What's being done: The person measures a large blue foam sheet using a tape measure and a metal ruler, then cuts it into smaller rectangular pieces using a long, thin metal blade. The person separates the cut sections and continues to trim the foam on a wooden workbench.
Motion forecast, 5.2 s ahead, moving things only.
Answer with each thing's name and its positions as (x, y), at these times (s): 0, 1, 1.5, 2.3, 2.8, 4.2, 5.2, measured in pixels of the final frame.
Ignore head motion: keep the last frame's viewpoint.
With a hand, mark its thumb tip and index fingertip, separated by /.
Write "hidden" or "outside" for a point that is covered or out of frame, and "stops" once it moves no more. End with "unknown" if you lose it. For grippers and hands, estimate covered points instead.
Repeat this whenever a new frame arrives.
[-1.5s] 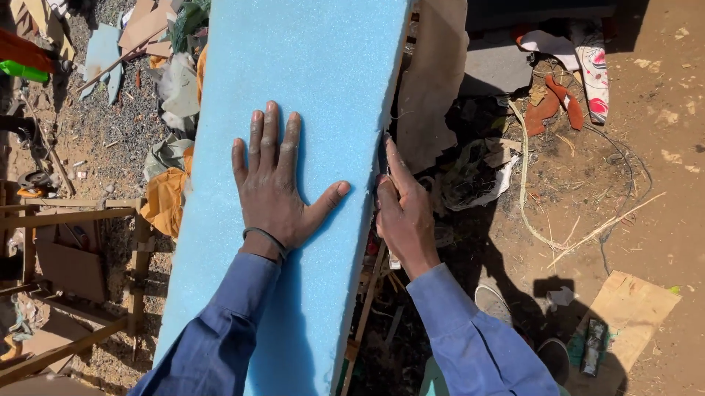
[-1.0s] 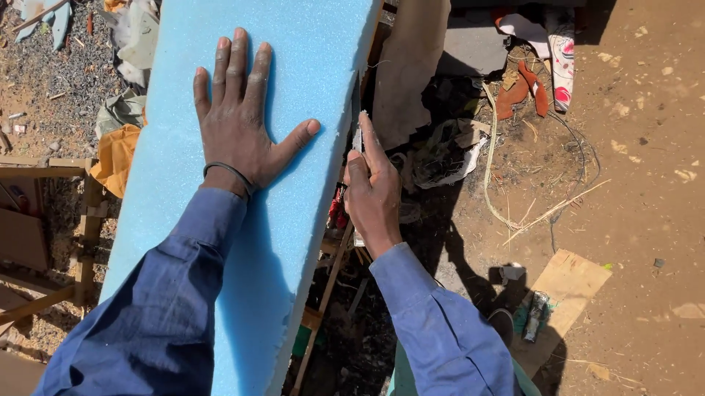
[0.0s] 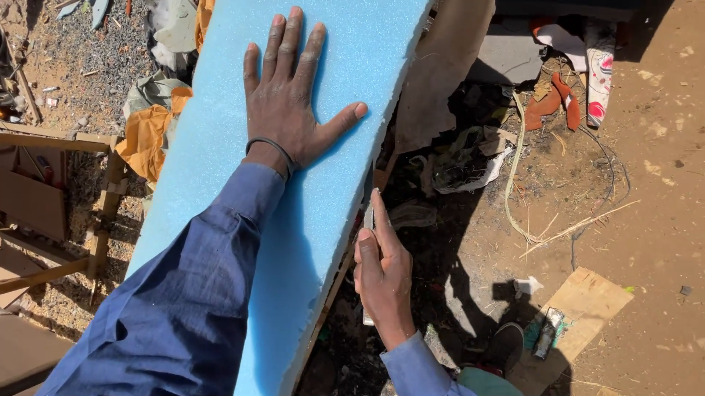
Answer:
long blue foam slab: (303, 121) (276, 183) (256, 212) (253, 210) (246, 225) (257, 314) outside
long thin metal hacksaw blade: (368, 209) (357, 250) (367, 216) (327, 321) (326, 311) outside outside
left hand: (368, 108)/(322, 28) (312, 252)/(273, 171) (300, 295)/(250, 226) (291, 296)/(250, 221) (295, 290)/(252, 218) (309, 286)/(263, 217) outside
right hand: (363, 233)/(377, 193) (353, 278)/(371, 231) (361, 234)/(378, 190) (320, 353)/(339, 292) (320, 326)/(339, 277) outside outside

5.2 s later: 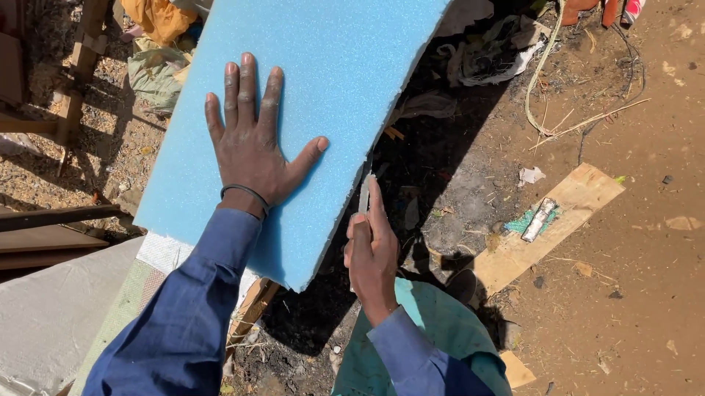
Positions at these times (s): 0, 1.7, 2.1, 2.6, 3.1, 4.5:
long blue foam slab: (303, 88) (291, 108) (318, 33) outside outside outside
long thin metal hacksaw blade: (365, 192) hidden (404, 301) outside outside hidden
left hand: (329, 141)/(277, 70) (331, 144)/(280, 74) (338, 139)/(288, 65) (279, 39)/(204, 58) outside outside
right hand: (363, 219)/(375, 183) outside (456, 363)/(461, 366) outside outside unknown

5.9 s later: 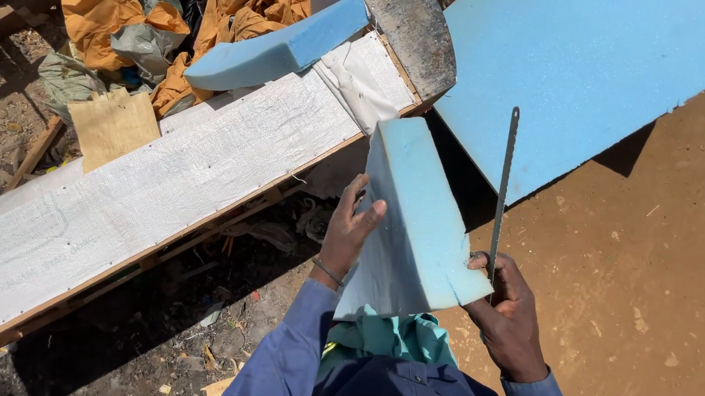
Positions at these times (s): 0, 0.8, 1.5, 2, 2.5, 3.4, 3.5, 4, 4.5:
long blue foam slab: (413, 220) (400, 240) (397, 225) (381, 225) (385, 230) (403, 222) (401, 222) (391, 204) (401, 196)
long thin metal hacksaw blade: (503, 192) (427, 182) (404, 195) (371, 182) (381, 213) (417, 245) (418, 249) (398, 225) (408, 213)
left hand: (380, 212)/(369, 185) (373, 168)/(372, 171) (377, 144)/(379, 153) (353, 143)/(360, 151) (356, 152)/(360, 158) (404, 202)/(405, 176) (409, 199)/(397, 178) (386, 173)/(396, 167) (396, 156)/(415, 141)
right hand: (456, 291)/(467, 270) (453, 251)/(440, 215) (433, 280)/(426, 226) (402, 252)/(392, 217) (412, 279)/(397, 239) (426, 312)/(429, 261) (430, 314)/(431, 262) (415, 291)/(411, 247) (412, 270)/(415, 232)

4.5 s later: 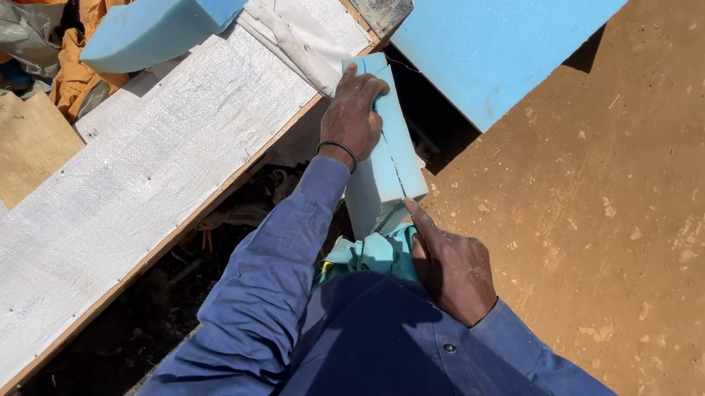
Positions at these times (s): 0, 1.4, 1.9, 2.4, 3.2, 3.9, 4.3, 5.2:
long blue foam slab: (383, 160) (392, 175) (391, 181) (391, 178) (409, 176) (395, 162) (382, 163) (366, 164)
long thin metal hacksaw blade: (399, 181) (421, 181) (394, 151) (400, 165) (416, 179) (410, 198) (403, 203) (391, 198)
left hand: (367, 114)/(386, 93) (381, 148)/(368, 111) (397, 161)/(387, 120) (388, 159)/(393, 109) (407, 174)/(406, 148) (378, 173)/(395, 128) (367, 166)/(375, 126) (343, 153)/(352, 110)
right hand: (416, 241)/(411, 201) (484, 270)/(469, 229) (416, 193)/(408, 174) (424, 223)/(412, 191) (441, 235)/(429, 205) (437, 269)/(430, 238) (431, 263)/(421, 231) (423, 259)/(417, 245)

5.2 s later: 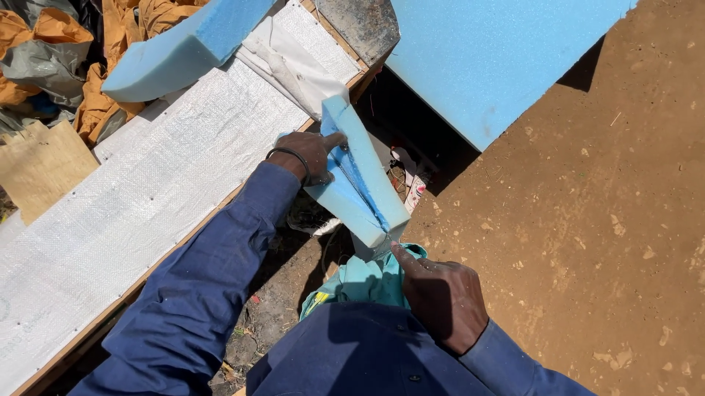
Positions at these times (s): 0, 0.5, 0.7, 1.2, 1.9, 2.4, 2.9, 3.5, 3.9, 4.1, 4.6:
long blue foam slab: (358, 185) (353, 188) (355, 184) (359, 186) (376, 169) (377, 172) (378, 170) (381, 173) (375, 179) (368, 182) (355, 188)
long thin metal hacksaw blade: (378, 218) (361, 207) (361, 202) (370, 210) (378, 217) (382, 206) (389, 219) (381, 189) (392, 229) (390, 217) (367, 195)
left hand: (335, 175)/(344, 135) (335, 151)/(328, 144) (341, 150)/(327, 143) (349, 177)/(337, 142) (380, 209)/(371, 178) (377, 216)/(381, 168) (378, 194)/(378, 155) (373, 211)/(386, 156) (375, 173)/(362, 168) (348, 168)/(360, 144) (338, 181)/(352, 148)
right hand: (408, 278)/(404, 264) (400, 266)/(386, 246) (393, 259)/(388, 243) (400, 260)/(385, 231) (395, 263)/(377, 233) (402, 257)/(388, 225) (413, 271)/(401, 244) (393, 241)/(386, 205) (421, 289)/(411, 257) (427, 285)/(416, 255) (390, 248)/(381, 225)

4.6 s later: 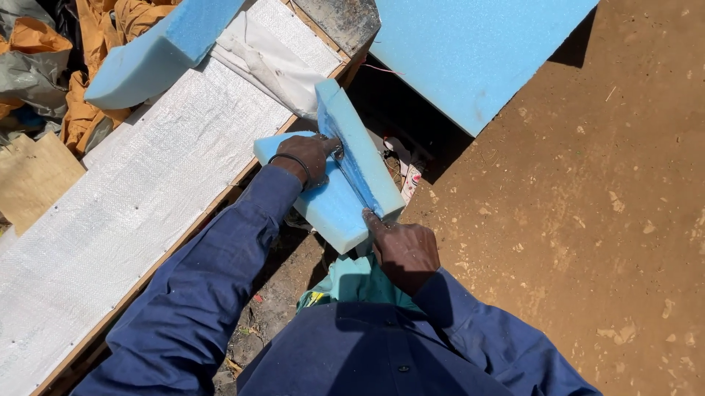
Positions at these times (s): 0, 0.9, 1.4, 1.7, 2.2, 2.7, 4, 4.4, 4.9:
long blue foam slab: (344, 181) (339, 171) (332, 164) (338, 159) (363, 152) (369, 159) (382, 148) (427, 172) (477, 155)
long thin metal hacksaw blade: (354, 189) (373, 236) (362, 226) (366, 223) (379, 215) (380, 215) (396, 207) (440, 221) (497, 164)
left hand: (326, 176)/(338, 141) (355, 201)/(335, 166) (353, 231)/(334, 159) (352, 225)/(341, 153) (360, 179)/(366, 137) (367, 203)/(373, 138) (375, 193)/(400, 165) (419, 195)/(448, 170) (462, 149)/(489, 137)
right hand: (381, 242)/(370, 219) (407, 289)/(382, 253) (389, 269)/(376, 240) (377, 271)/(375, 236) (406, 277)/(394, 241) (402, 272)/(386, 236) (407, 261)/(403, 228) (449, 269)/(444, 236) (509, 200)/(499, 179)

